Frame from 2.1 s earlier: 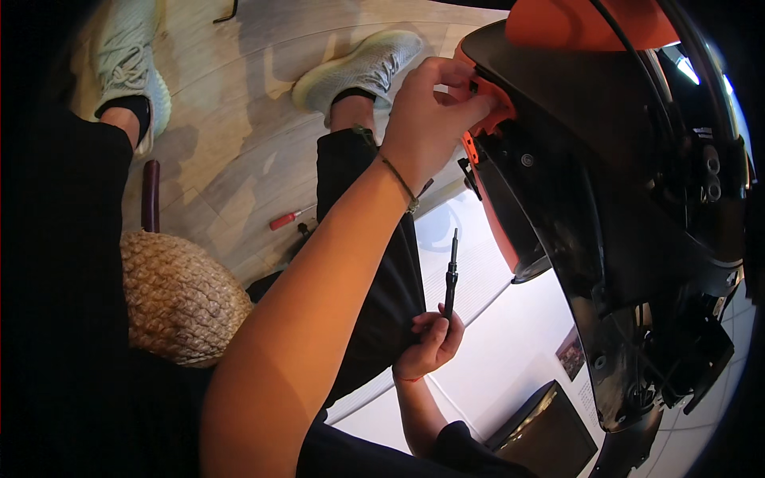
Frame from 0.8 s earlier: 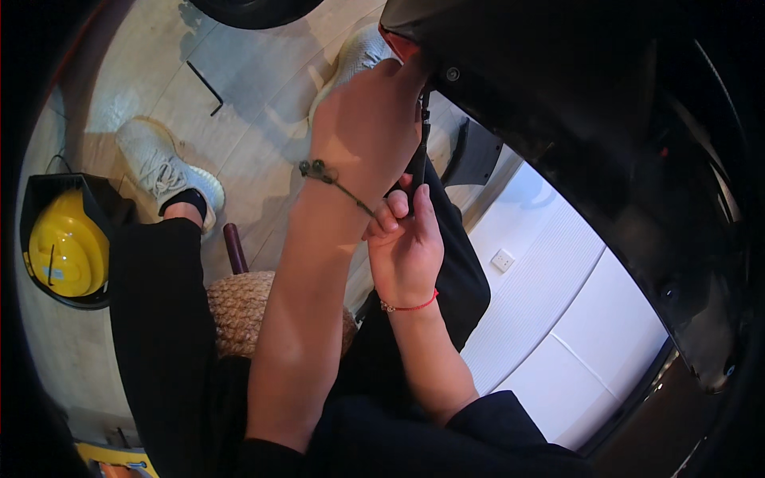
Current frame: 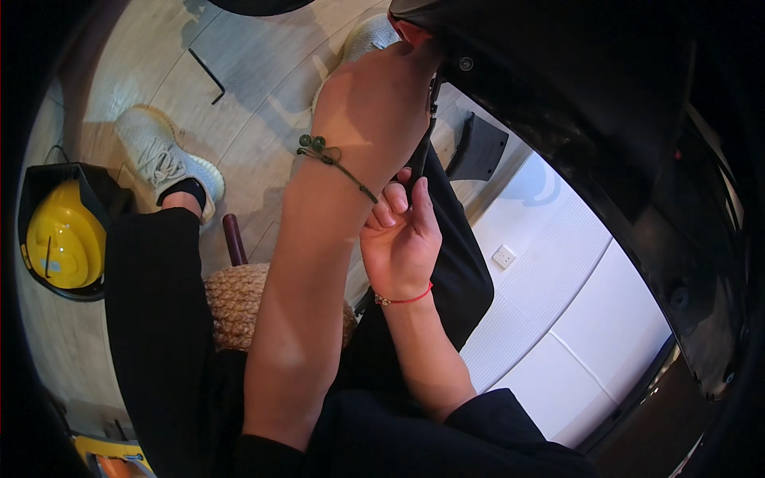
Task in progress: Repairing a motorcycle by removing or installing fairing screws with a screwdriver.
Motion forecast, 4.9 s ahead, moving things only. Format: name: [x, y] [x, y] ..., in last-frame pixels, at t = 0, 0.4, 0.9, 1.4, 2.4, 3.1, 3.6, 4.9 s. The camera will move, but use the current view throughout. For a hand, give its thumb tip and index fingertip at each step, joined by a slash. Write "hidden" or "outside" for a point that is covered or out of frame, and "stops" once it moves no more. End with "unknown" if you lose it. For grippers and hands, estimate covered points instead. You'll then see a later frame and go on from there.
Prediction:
left hand: [427, 80]/[434, 65] [433, 79]/[442, 64] [425, 80]/[437, 65] [425, 84]/[441, 64] [429, 87]/[445, 65] [433, 90]/[446, 65] [440, 90]/[451, 62] [439, 99]/[449, 60]
right hand: [432, 183]/[411, 175] [433, 184]/[413, 176] [420, 174]/[405, 155] [407, 177]/[401, 148] [387, 181]/[380, 148] [395, 193]/[399, 157] [391, 181]/[399, 161] [392, 185]/[382, 165]

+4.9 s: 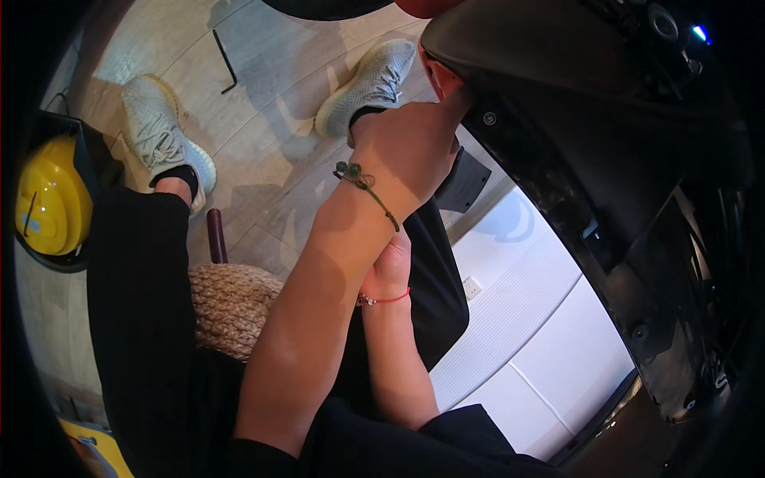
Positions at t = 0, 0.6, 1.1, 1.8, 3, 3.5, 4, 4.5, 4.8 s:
right hand: [379, 206]/[372, 185] [402, 203]/[400, 176] [384, 197]/[389, 181] [397, 210]/[391, 177] [372, 191]/[380, 167] [391, 207]/[381, 176] [355, 201]/[381, 173] [371, 212]/[370, 187] [359, 200]/[366, 175]

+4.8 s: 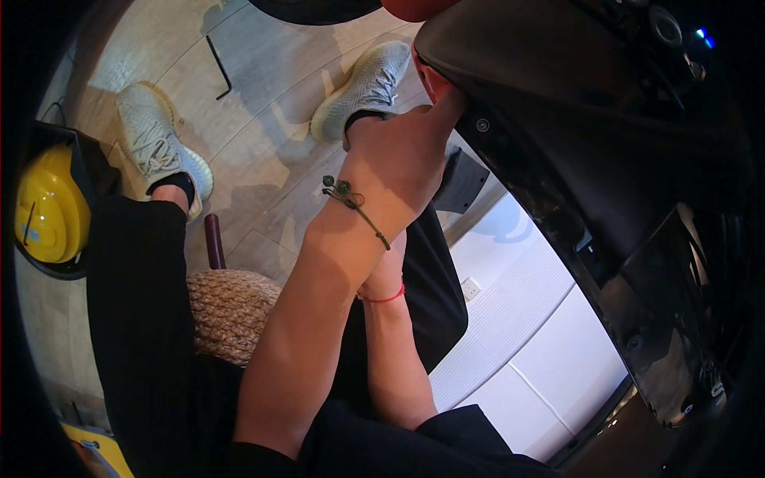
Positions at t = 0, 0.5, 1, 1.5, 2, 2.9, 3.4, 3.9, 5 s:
right hand: [352, 210]/[359, 183] [355, 214]/[359, 195] [379, 221]/[372, 198] [370, 222]/[374, 195] [350, 217]/[366, 192] [376, 219]/[362, 222] [375, 225]/[374, 193] [352, 218]/[374, 189] [396, 202]/[390, 183]

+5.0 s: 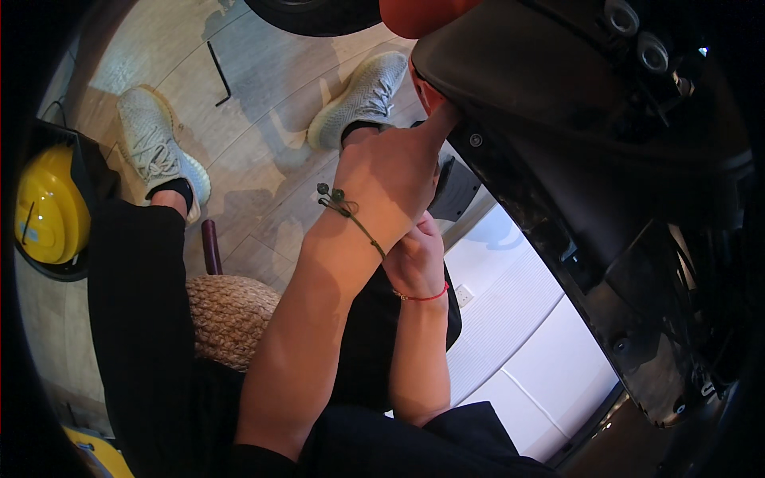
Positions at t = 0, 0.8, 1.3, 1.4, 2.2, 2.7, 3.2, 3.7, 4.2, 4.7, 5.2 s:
left hand: [431, 156]/[444, 120] [434, 155]/[447, 121] [436, 154]/[446, 122] [438, 154]/[447, 122] [439, 156]/[449, 124] [435, 153]/[446, 122] [443, 150]/[448, 121] [441, 150]/[447, 123] [431, 165]/[448, 124] [423, 169]/[440, 131] [435, 150]/[438, 140]
right hand: [393, 212]/[388, 194] [396, 200]/[384, 186] [398, 199]/[385, 195] [394, 201]/[382, 199] [395, 217]/[388, 183] [388, 205]/[385, 181] [388, 205]/[389, 182] [384, 207]/[387, 180] [382, 207]/[384, 172] [394, 209]/[388, 182] [379, 211]/[384, 184]

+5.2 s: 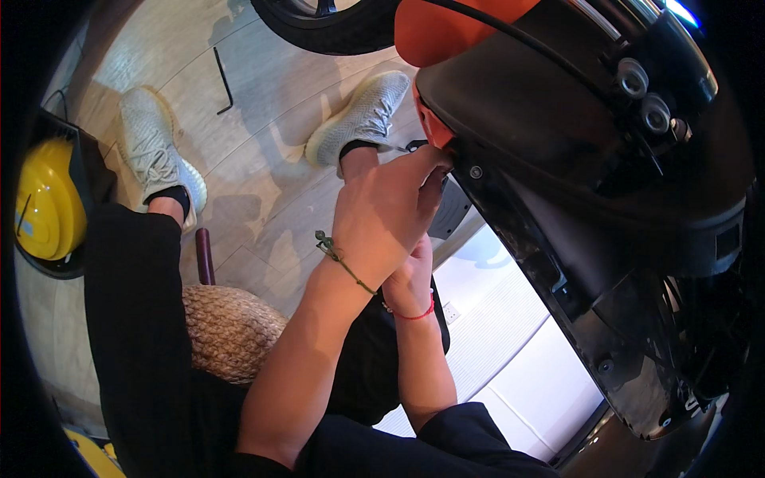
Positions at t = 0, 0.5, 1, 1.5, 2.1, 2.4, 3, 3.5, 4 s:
black-handled screwdriver: hidden [357, 237] [336, 242] [338, 238] [322, 239] [319, 239] [303, 242] [310, 276] [362, 238]
left hand: [432, 177]/[434, 166] [298, 191]/[301, 193] [256, 230]/[247, 231] [210, 190]/[200, 204] [188, 202]/[187, 221] [183, 188]/[187, 205] [199, 182]/[196, 190] [287, 139]/[282, 143] [350, 168]/[356, 160]
right hand: [374, 233]/[379, 206] [346, 259]/[342, 253] [320, 269]/[318, 259] [321, 269]/[320, 259] [313, 269]/[311, 257] [304, 273]/[305, 258] [297, 278]/[294, 261] [303, 316]/[307, 301] [353, 270]/[335, 247]

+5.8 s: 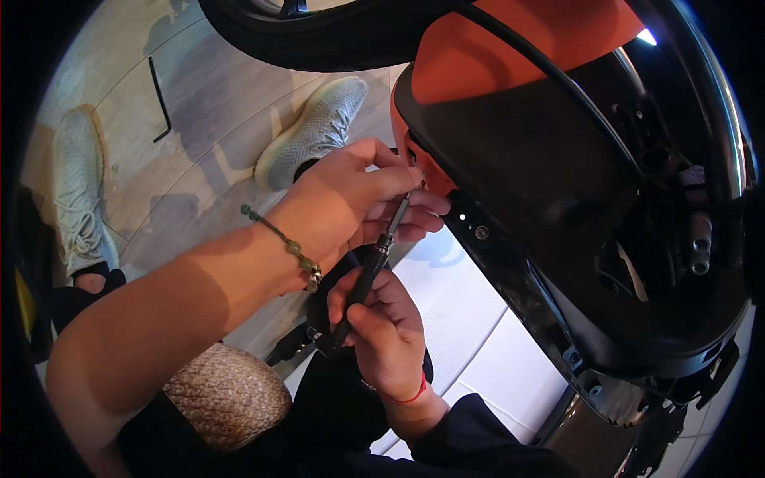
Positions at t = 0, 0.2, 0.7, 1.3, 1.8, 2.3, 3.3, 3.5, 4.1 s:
black-handled screwdriver: [372, 270] [371, 270] [371, 259] [381, 247] hidden hidden hidden hidden hidden
left hand: [420, 168]/[409, 177] [421, 170]/[409, 178] [436, 179]/[430, 181] [433, 176]/[428, 181] [436, 186]/[431, 189] [435, 192]/[422, 187] [429, 186]/[418, 179] stops
right hand: [353, 311]/[343, 281] [351, 307]/[343, 279] [345, 288]/[346, 266] [351, 278]/[352, 261] [351, 275]/[350, 262] [357, 279]/[359, 250] [349, 277]/[346, 245] stops

